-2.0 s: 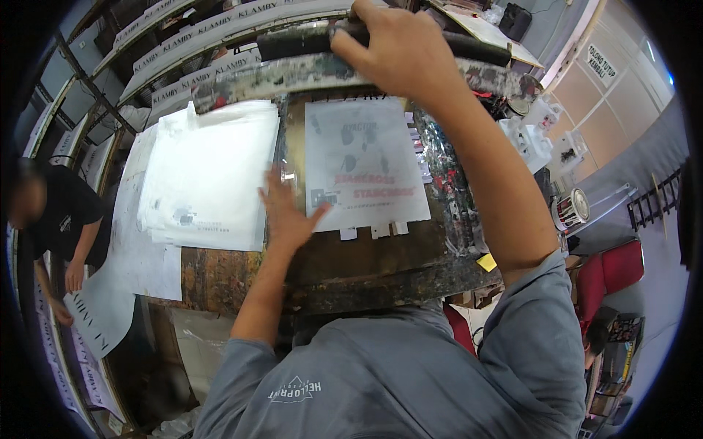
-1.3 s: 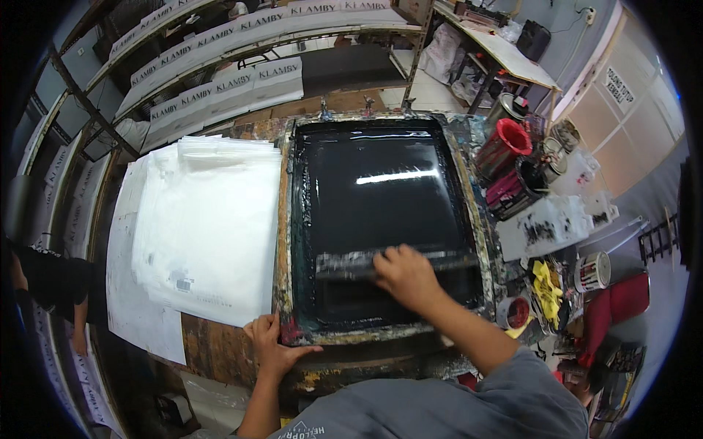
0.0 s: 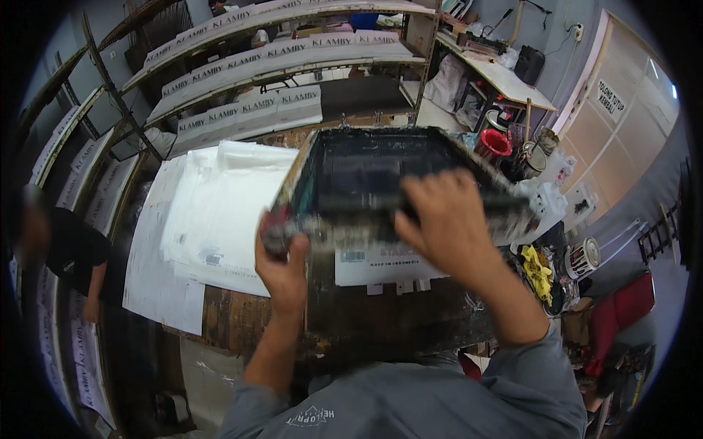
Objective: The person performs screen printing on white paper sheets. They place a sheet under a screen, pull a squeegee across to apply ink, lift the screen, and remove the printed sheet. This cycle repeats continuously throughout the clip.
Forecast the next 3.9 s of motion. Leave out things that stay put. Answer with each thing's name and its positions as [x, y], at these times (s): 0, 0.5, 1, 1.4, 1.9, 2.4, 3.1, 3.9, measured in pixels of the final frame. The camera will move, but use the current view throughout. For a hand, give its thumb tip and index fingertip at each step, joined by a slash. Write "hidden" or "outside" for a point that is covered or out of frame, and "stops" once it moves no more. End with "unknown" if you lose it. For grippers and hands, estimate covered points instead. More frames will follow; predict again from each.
ink-stained screen printing frame: [384, 181] [384, 93] [377, 107] [379, 133] [397, 133] [415, 119] [398, 184] [387, 216]
long black squeegee: [412, 203] [408, 63] [411, 75] [414, 102] [421, 100] [422, 135] [421, 183] [388, 185]
translucent white sheet: [393, 263] [389, 220] [336, 226] [215, 235] [225, 220] [225, 220] [225, 220] hidden
translucent white sheet: [222, 222] [222, 222] [222, 222] [222, 222] [361, 221] [398, 213] [401, 255] hidden
left hand: [305, 239]/[267, 212] [336, 167]/[332, 160] [248, 222]/[248, 229] [174, 275]/[158, 269] [400, 253]/[399, 227] [388, 263]/[380, 236] [289, 244]/[267, 209] [327, 331]/[295, 289]
right hand: [396, 214]/[412, 195] [391, 55]/[407, 63] [393, 71]/[406, 69] [392, 101]/[413, 101] [384, 93]/[408, 94] [386, 81]/[419, 109] [383, 189]/[402, 133] [373, 197]/[377, 186]

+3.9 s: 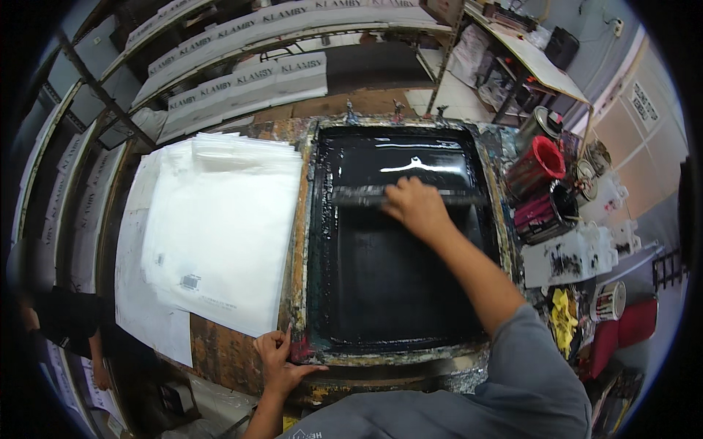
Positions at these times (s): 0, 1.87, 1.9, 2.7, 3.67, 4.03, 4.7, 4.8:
ink-stained screen printing frame: [403, 236] [472, 130] [476, 127] [474, 185] [495, 215] [478, 235] [404, 240] [405, 237]
long black squeegee: [406, 198] [530, 58] [531, 59] [537, 111] [544, 148] [545, 164] [416, 312] [414, 263]
translucent white sheet: hidden [401, 262] [394, 268] [160, 365] [160, 365] [160, 365] hidden hidden
translucent white sheet: [228, 236] [228, 236] [228, 236] [263, 257] [409, 253] [412, 269] hidden hidden
left hand: [325, 370]/[289, 326] [307, 178]/[305, 181] [290, 187]/[289, 192] [309, 280]/[312, 255] [366, 319]/[357, 290] [354, 306]/[319, 268] [333, 365]/[294, 322] [334, 369]/[293, 324]
right hand: [386, 212]/[393, 197] [461, 21]/[496, 41] [463, 20]/[497, 41] [445, 87]/[486, 79] [519, 50]/[536, 147] [486, 121]/[511, 111] [400, 327]/[404, 305] [398, 280]/[403, 262]

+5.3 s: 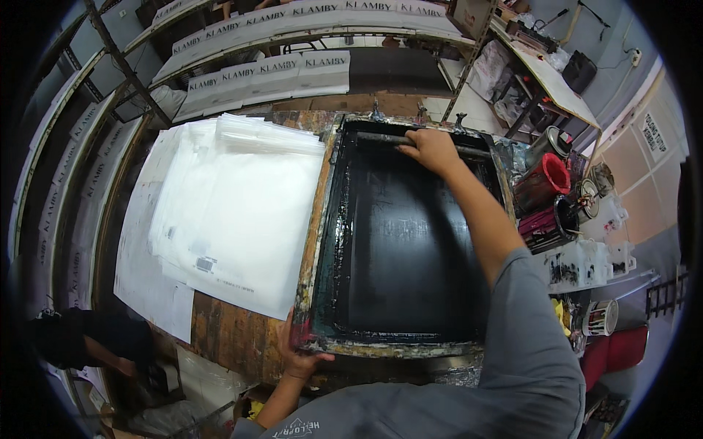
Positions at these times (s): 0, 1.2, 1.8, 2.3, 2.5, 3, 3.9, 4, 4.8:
ink-stained screen printing frame: [412, 233] [484, 142] [469, 195] [467, 199] [476, 223] [524, 175] [423, 252] [423, 246] [415, 236]
long black squeegee: [423, 144] [531, 89] [525, 145] [535, 152] [533, 171] [488, 249] [439, 311] [435, 318] [422, 141]
translucent white sheet: hidden [411, 240] [313, 259] [170, 252] [170, 252] [170, 252] [170, 252] [170, 252] hidden
translucent white sheet: [239, 228] [239, 228] [239, 228] [253, 238] [354, 245] [425, 248] hidden hidden hidden
left hand: [335, 361]/[290, 308] [357, 159]/[352, 143] [205, 252]/[208, 257] [296, 270]/[299, 245] [389, 268]/[394, 244] [438, 279]/[444, 254] [330, 338]/[299, 279] [334, 341]/[298, 289] [334, 356]/[291, 313]
right hand: [399, 149]/[411, 140] [485, 67]/[519, 85] [481, 125]/[516, 115] [480, 143]/[511, 129] [471, 144]/[509, 129] [504, 109]/[531, 164] [412, 320]/[431, 292] [409, 328]/[423, 308] [396, 147]/[408, 140]

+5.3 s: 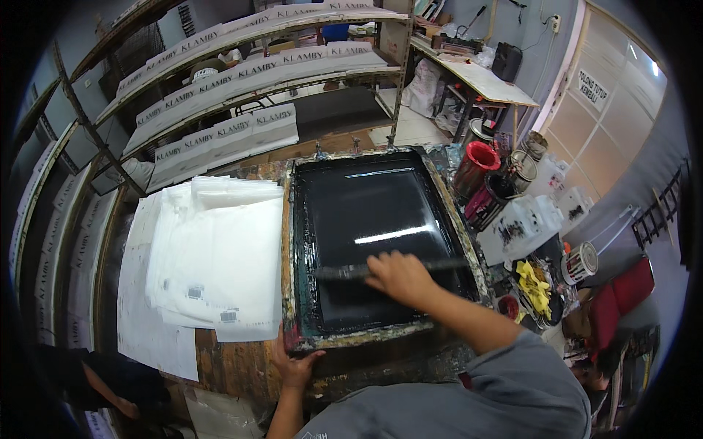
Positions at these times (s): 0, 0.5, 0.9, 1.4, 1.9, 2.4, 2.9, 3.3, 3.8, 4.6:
ink-stained screen printing frame: [376, 239] [379, 212] [364, 123] [366, 156] [369, 176] [395, 144] [370, 166] [375, 170] [381, 238] [373, 246]
long black squeegee: [391, 269] [405, 195] [387, 79] [393, 111] [399, 129] [400, 129] [401, 129] [401, 129] [405, 239] [367, 194]
translucent white sheet: hidden [386, 288] [375, 253] [309, 265] [201, 285] [201, 285] [201, 285] [201, 285] hidden hidden
translucent white sheet: [236, 266] [236, 266] [236, 266] [236, 266] [271, 273] [374, 249] [377, 252] [378, 254] [385, 313] hidden
left hand: [326, 355]/[280, 325] [266, 271]/[214, 248] [315, 193]/[310, 186] [215, 262]/[217, 268] [282, 310]/[271, 285] [424, 291]/[418, 257] [350, 311]/[335, 283] [353, 310]/[335, 281] [292, 314]/[256, 268] [332, 365]/[287, 333]
right hand: [367, 281]/[377, 266] [373, 206]/[397, 193] [356, 82]/[382, 83] [360, 105]/[388, 108] [360, 126]/[389, 119] [360, 98]/[400, 119] [362, 92]/[402, 124] [356, 120]/[395, 118] [367, 250]/[389, 215] [350, 206]/[358, 197]

